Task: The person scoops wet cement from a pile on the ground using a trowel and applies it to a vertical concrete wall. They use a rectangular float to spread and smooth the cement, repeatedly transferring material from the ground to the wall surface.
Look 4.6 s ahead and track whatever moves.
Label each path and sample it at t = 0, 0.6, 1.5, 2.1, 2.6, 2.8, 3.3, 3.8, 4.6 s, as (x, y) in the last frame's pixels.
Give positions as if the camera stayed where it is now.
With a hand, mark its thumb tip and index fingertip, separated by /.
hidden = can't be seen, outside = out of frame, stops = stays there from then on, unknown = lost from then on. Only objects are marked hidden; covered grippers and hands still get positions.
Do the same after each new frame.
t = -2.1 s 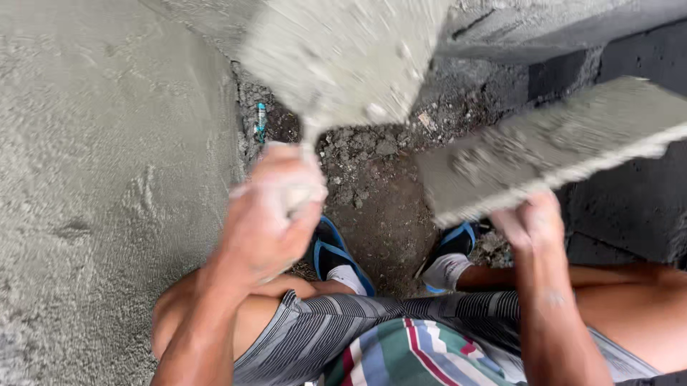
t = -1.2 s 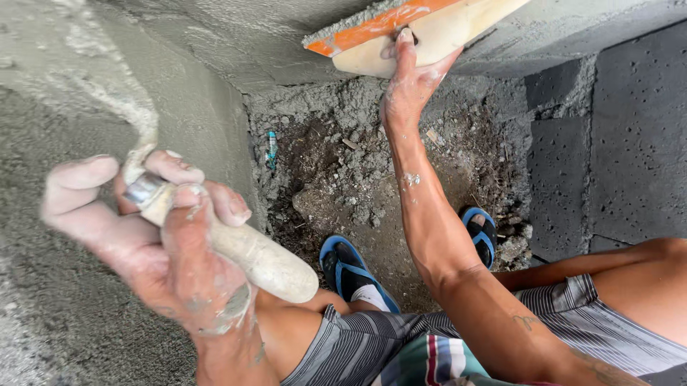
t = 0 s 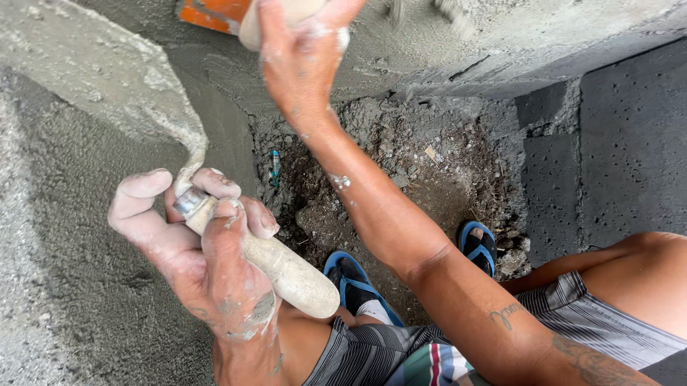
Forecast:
pointed trowel with wooden handle: (177, 123) (149, 182) (223, 98) (121, 138) (276, 365) outside outside outside outside
orange rectangular plastering float: (263, 13) (349, 102) outside (300, 67) (301, 209) (311, 257) (323, 371) (350, 378) outside
left hand: (226, 199)/(163, 186) (222, 176)/(157, 163) (264, 170)/(208, 154) (224, 244)/(146, 208) outside outside outside outside outside
right hand: outside (332, 143)/(362, 111) (363, 17)/(404, 10) (301, 140)/(309, 94) (339, 210)/(308, 215) (340, 250)/(309, 250) (331, 364)/(325, 370) (349, 377)/(347, 377) outside

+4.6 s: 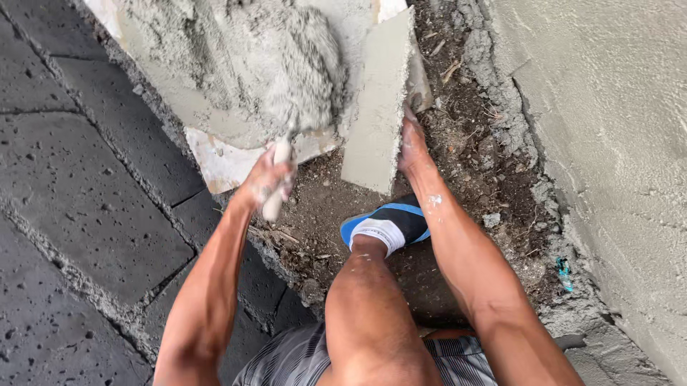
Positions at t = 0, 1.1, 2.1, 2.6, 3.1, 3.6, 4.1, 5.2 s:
pointed trowel with wooden handle: (284, 134) (484, 153) outside outside outside outside outside outside
orange rectangular plastering float: (379, 102) (503, 290) outside outside outside outside outside outside
left hand: (295, 171)/(293, 158) (398, 183)/(422, 160) outside outside outside outside outside outside
right hand: (397, 107)/(384, 94) (507, 303)/(508, 267) outside outside outside unknown

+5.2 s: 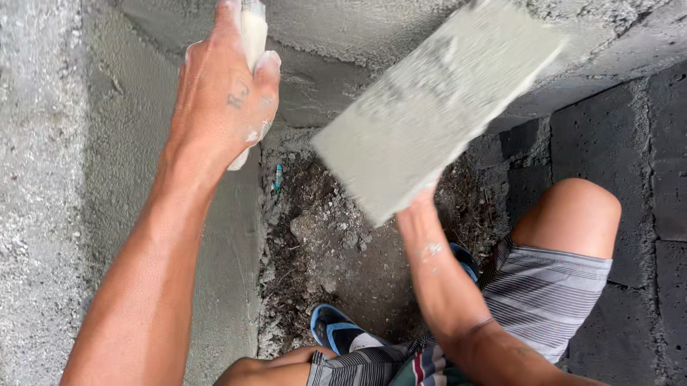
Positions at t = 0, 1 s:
pointed trowel with wooden handle: (252, 21) (288, 15)
orange rectangular plastering float: (438, 107) (383, 125)
left hand: (268, 64)/(238, 8) (287, 46)/(281, 15)
right hand: (442, 131)/(403, 112) (387, 144)/(361, 127)

